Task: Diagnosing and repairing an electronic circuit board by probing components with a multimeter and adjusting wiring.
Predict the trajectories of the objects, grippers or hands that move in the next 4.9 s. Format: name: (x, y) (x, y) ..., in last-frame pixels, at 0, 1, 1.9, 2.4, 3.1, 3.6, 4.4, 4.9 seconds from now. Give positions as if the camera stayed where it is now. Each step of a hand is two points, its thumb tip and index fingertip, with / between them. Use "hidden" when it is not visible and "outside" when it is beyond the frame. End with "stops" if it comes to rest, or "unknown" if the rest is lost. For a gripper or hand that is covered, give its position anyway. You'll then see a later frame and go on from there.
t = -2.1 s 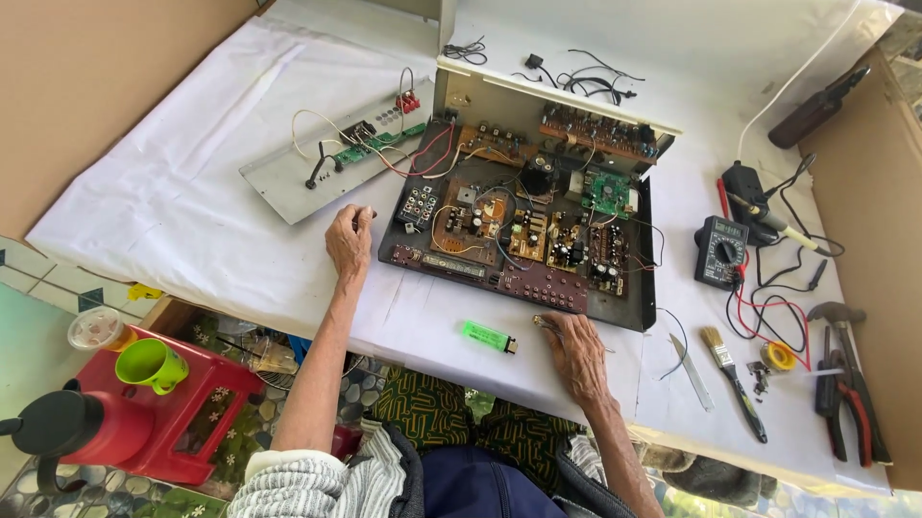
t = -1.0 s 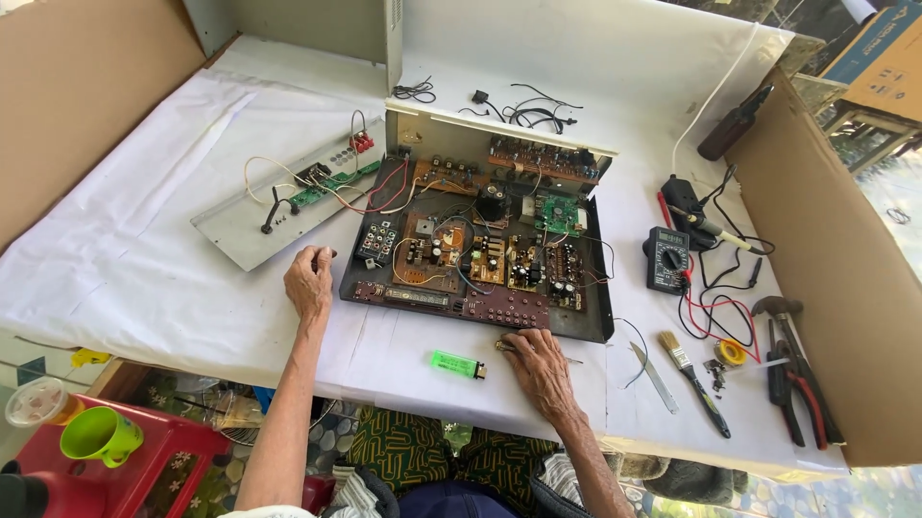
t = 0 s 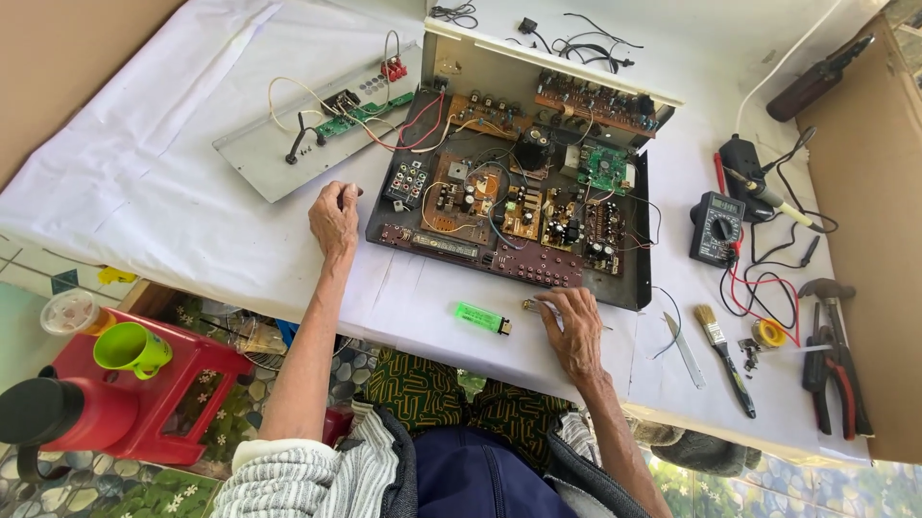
right hand: (540, 305)/(538, 299) (529, 178)/(531, 182) (512, 166)/(515, 167) (508, 153)/(510, 153) (520, 158)/(514, 162) (533, 247)/(530, 246) (546, 316)/(549, 302) (549, 318)/(551, 305)

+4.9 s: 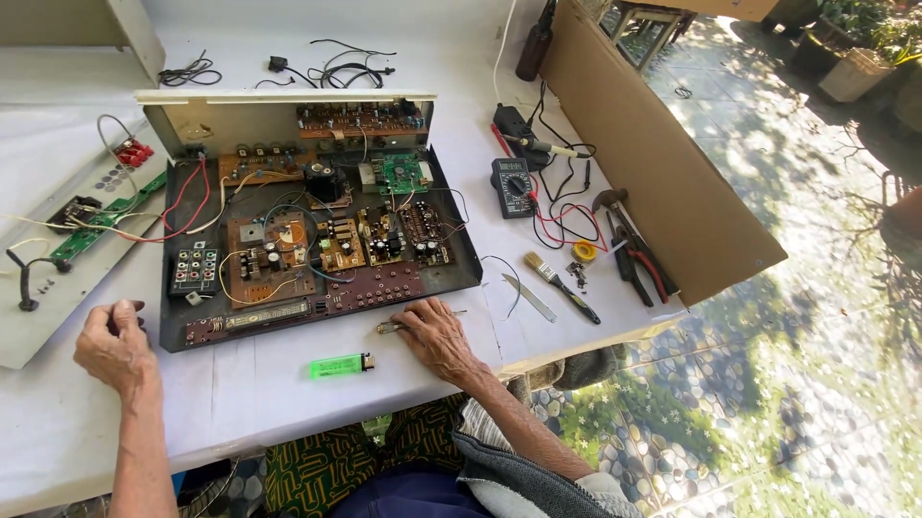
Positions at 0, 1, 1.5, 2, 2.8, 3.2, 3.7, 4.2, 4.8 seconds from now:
left hand: (120, 304)/(133, 307) (119, 309)/(135, 309) (127, 308)/(133, 310) (138, 294)/(148, 304) stops
right hand: (398, 330)/(395, 317) (397, 328)/(393, 317) (398, 332)/(390, 324) (398, 331)/(392, 320) (280, 293)/(271, 283) (224, 283)/(195, 256) (228, 290)/(191, 250) (225, 290)/(183, 249) (219, 283)/(188, 239)

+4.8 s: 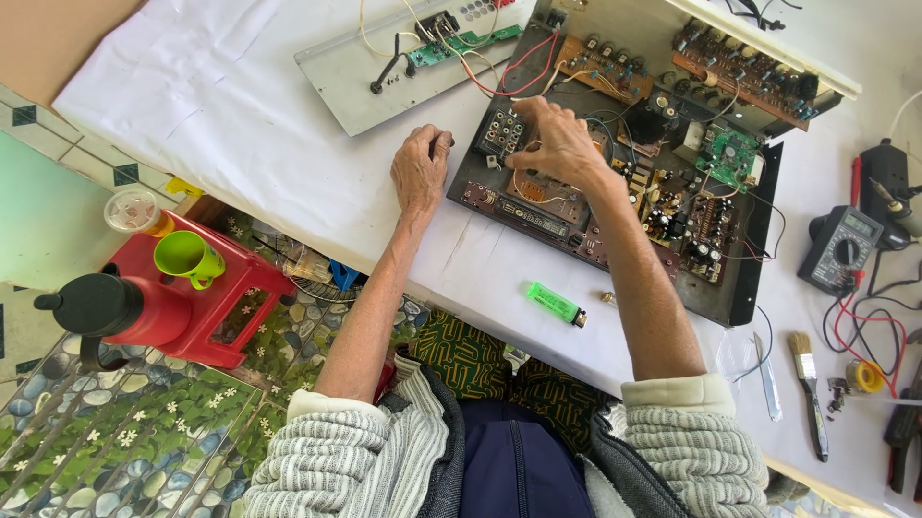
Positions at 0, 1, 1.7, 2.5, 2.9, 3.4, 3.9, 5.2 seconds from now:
right hand: (513, 165)/(517, 108) (624, 209)/(624, 209) (628, 282)/(629, 278) (646, 300)/(645, 297) (668, 308)/(667, 306) (702, 296)/(705, 292) (665, 285)/(669, 274) (666, 282)/(668, 275)

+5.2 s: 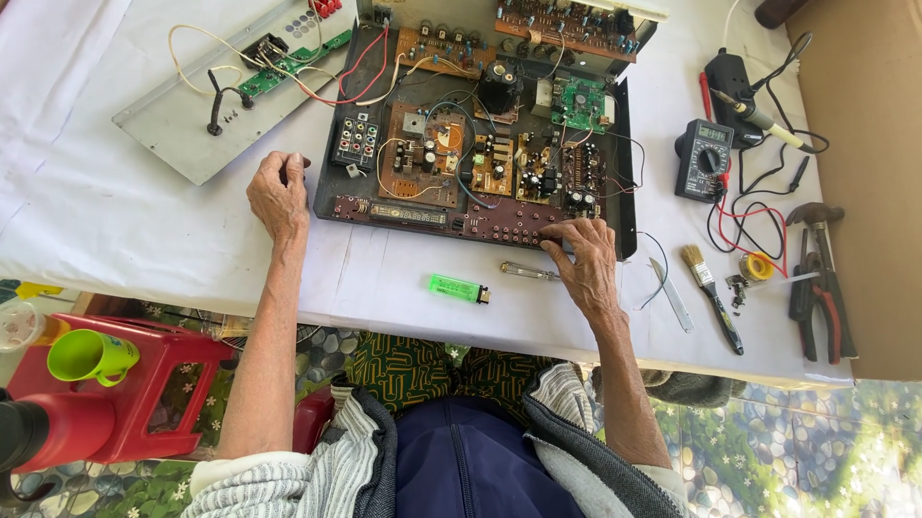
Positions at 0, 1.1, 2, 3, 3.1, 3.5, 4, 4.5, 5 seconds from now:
right hand: (542, 240)/(542, 232) (552, 238)/(549, 233) (537, 240)/(536, 231) (539, 243)/(540, 233) (543, 243)/(542, 235) (544, 269)/(542, 266) (529, 276)/(529, 267) stops

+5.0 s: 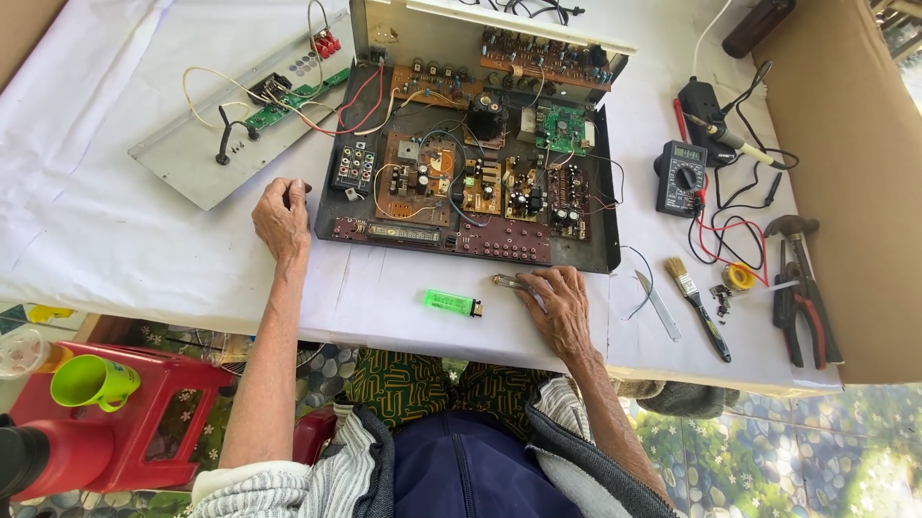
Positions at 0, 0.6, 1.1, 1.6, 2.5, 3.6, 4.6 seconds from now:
thin black looped wire: (621, 171) (621, 171) (621, 171) (621, 171) hidden (600, 162) (619, 169)
right hand: (521, 289)/(520, 277) (518, 289)/(517, 278) (517, 289)/(516, 278) (516, 291)/(512, 281) (581, 148)/(585, 146) (571, 138)/(576, 153) (609, 151)/(610, 151)

